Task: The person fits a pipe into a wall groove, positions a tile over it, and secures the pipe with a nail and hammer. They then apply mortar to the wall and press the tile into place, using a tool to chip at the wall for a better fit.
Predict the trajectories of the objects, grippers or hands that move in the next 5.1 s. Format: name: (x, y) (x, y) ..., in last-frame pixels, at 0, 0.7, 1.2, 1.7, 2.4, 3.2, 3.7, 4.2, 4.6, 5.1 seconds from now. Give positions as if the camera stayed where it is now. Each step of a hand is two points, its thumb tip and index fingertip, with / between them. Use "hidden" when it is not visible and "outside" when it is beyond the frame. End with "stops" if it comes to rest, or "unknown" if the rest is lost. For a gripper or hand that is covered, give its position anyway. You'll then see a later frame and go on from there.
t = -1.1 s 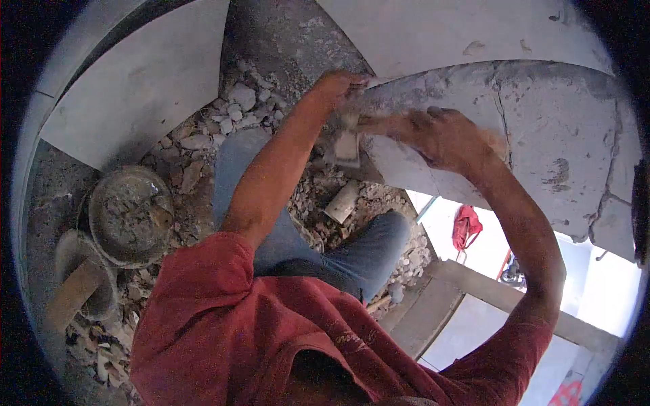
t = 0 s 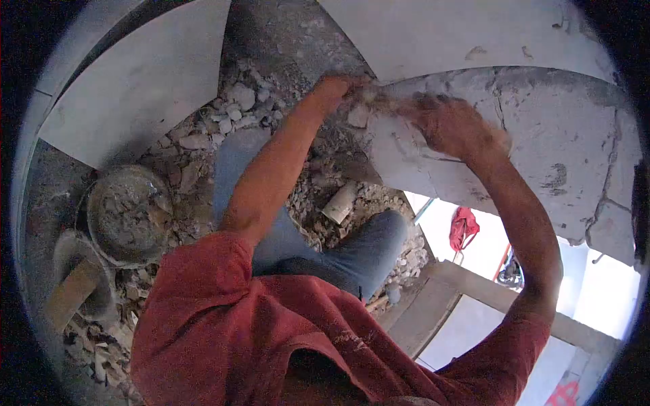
wooden-handled hatchet hammer: (391, 106) (376, 125) (375, 113) (379, 116) (377, 115) (379, 110) (422, 233) (360, 291) (356, 283) (343, 281)
left hand: (367, 84)/(364, 85) (366, 78)/(366, 84) (356, 86)/(362, 87) (359, 91)/(366, 88) (358, 81)/(365, 85) (353, 86)/(359, 85) (366, 86)/(358, 85) (323, 89)/(330, 64) (309, 70)/(322, 42) (327, 72)/(332, 41)
right hand: (425, 132)/(407, 110) (411, 153)/(395, 130) (391, 146)/(389, 123) (389, 147)/(389, 127) (392, 145)/(391, 122) (393, 142)/(389, 117) (415, 245)/(427, 234) (356, 291)/(365, 295) (350, 280)/(358, 286) (310, 340)/(306, 344)

